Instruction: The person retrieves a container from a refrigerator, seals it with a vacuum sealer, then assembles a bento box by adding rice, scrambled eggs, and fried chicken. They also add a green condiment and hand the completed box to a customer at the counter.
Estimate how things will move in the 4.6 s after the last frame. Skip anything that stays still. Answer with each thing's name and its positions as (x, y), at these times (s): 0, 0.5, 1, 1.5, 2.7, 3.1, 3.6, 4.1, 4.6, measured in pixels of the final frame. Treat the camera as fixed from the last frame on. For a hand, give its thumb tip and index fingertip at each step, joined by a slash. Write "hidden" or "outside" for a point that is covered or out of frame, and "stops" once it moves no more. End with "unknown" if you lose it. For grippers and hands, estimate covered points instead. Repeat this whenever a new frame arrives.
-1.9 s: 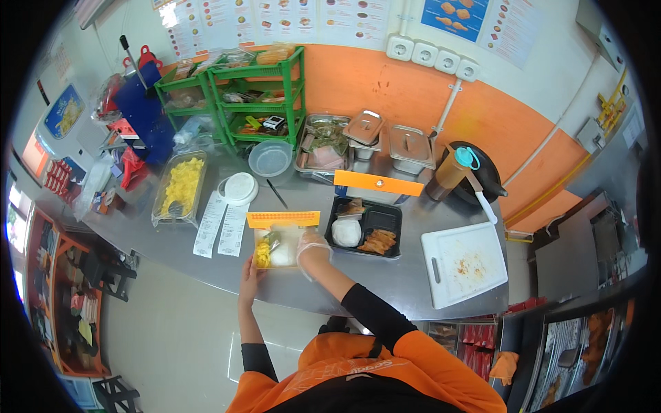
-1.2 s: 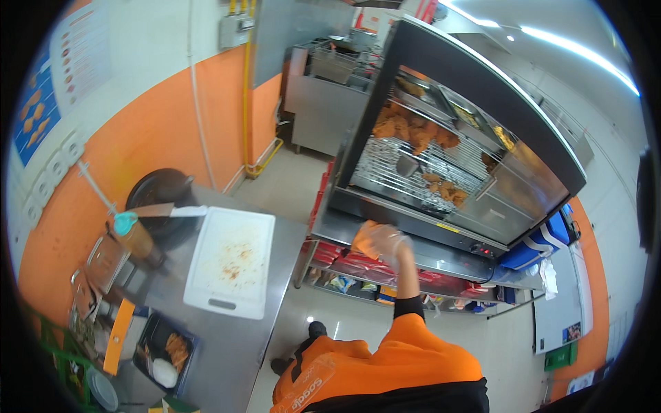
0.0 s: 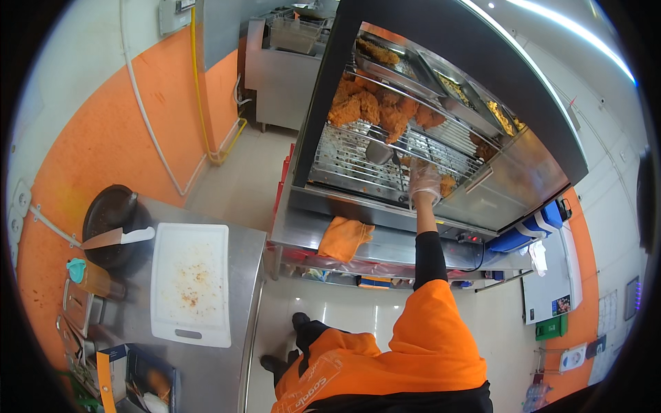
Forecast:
handful of fried chicken: (431, 178) (378, 219) outside outside outside outside stops
left hand: outside/(175, 412) outside outside outside outside outside outside outside (174, 401)/(169, 396)
right hand: (413, 167)/(426, 167) (397, 209)/(377, 203) outside outside outside outside outside (188, 400)/(180, 400) (396, 183)/(403, 175)

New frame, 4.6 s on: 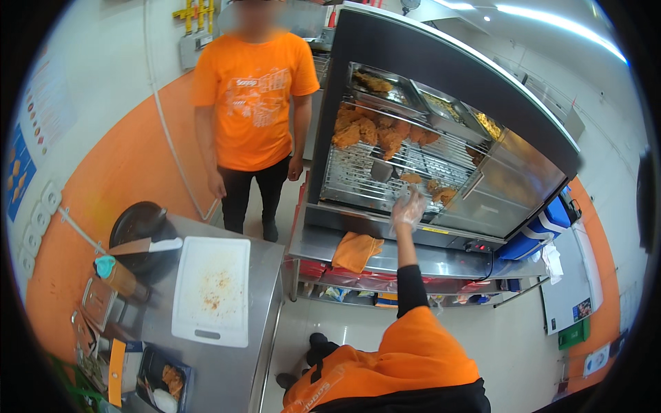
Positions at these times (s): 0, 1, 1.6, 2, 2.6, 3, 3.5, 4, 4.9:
small fried chicken piece: (411, 178) (472, 206) (433, 198) (384, 181) (346, 154) (189, 396) outside outside hidden
sliding glass door of food warmer: (504, 187) (504, 187) (489, 178) (448, 163) (393, 145) (399, 151) stops
left hand: (184, 399)/(180, 396) (185, 355)/(182, 352) outside outside outside outside outside outside outside
right hand: (399, 198)/(406, 190) (469, 207)/(465, 203) (440, 198)/(445, 185) (390, 181)/(387, 170) (351, 159)/(353, 144) (197, 401)/(189, 385) outside outside outside

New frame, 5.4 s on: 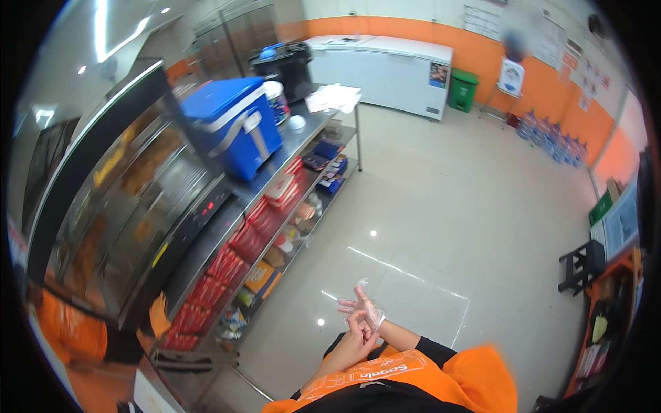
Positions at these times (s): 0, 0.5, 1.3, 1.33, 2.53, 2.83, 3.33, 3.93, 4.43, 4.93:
lime green measuring spoon: hidden hidden hidden hidden (369, 132) (380, 133) (387, 138) stops
translucent square tub lid: hidden hidden (336, 125) (336, 125) (336, 125) (336, 125) (326, 132) (317, 136) hidden hidden
left hand: (379, 338)/(364, 315) (384, 221)/(387, 204) (302, 140)/(295, 142) (302, 140)/(294, 142) (358, 141)/(357, 138) (351, 132)/(342, 125) (333, 135)/(315, 131) (326, 141)/(306, 138) (335, 138)/(317, 129) (350, 134)/(334, 124)
right hand: (359, 287)/(340, 300) (385, 202)/(366, 214) (388, 172)/(374, 172) (387, 172)/(374, 172) (374, 136)/(369, 142) (388, 138)/(384, 142) (396, 145)/(392, 149) (393, 149)/(390, 154) (394, 151)/(390, 155) (400, 151)/(396, 155)

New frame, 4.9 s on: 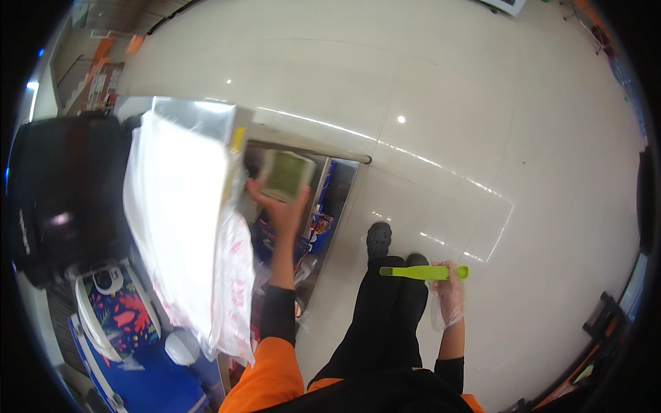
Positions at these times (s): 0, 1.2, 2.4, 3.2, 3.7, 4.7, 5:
lime green measuring spoon: (424, 273) outside outside outside outside hidden hidden
square tub of green seasoning: (286, 174) outside outside outside outside hidden hidden
left hand: (307, 189)/(252, 180) outside outside outside outside unknown
right hand: (455, 265)/(443, 264) outside outside outside outside unknown

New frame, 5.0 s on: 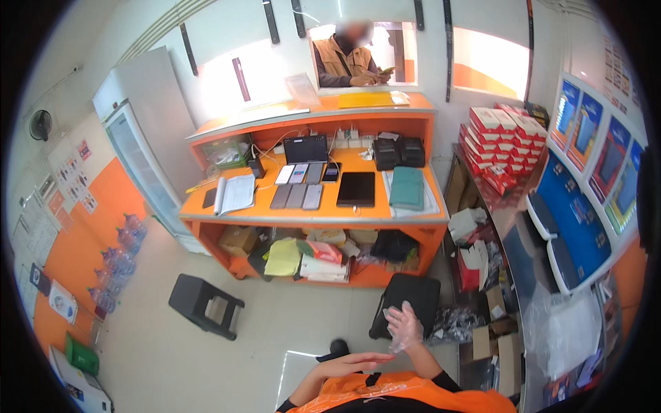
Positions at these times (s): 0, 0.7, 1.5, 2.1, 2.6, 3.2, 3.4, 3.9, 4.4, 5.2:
left hand: (374, 363)/(387, 348) (322, 155)/(313, 145) (298, 158)/(280, 158) (295, 155)/(283, 154) (304, 167)/(289, 163) (297, 153)/(285, 148) (294, 152)/(281, 148) (359, 193)/(367, 187) (401, 176)/(401, 166) (407, 199)/(413, 200)
right hand: (406, 307)/(403, 303) (408, 225)/(417, 232) (402, 209)/(410, 219) (401, 209)/(409, 217) (387, 178)/(391, 183) (390, 185)/(394, 193) (390, 186)/(394, 194) (390, 158)/(397, 162) (413, 153)/(417, 154) (418, 150)/(413, 142)

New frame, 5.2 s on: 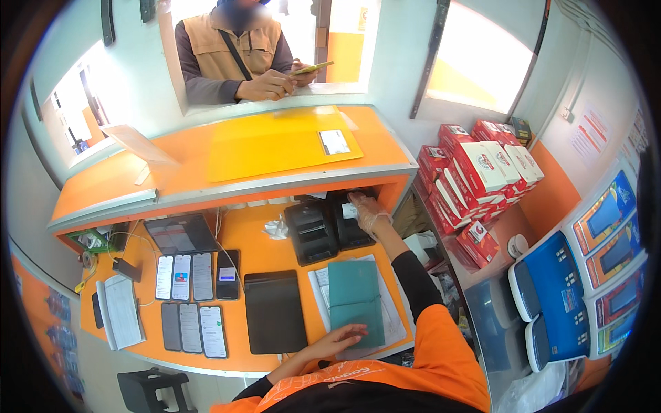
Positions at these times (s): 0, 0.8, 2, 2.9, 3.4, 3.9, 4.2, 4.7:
white printed receipt: (350, 211) (357, 212) (357, 212) (364, 227) (413, 252) (290, 175) (267, 146) (261, 150)
left hand: (359, 338)/(366, 327) (352, 308)/(357, 300) (346, 256)/(345, 234) (351, 255)/(346, 234) (357, 263)/(348, 239) (274, 187)/(271, 178) (243, 146)/(231, 136) (235, 150)/(233, 150)
right hand: (363, 211)/(354, 196) (362, 215)/(360, 206) (368, 210)/(364, 208) (384, 239)/(371, 232) (416, 264)/(415, 257) (322, 148)/(314, 148) (292, 145)/(304, 146) (288, 159)/(289, 155)

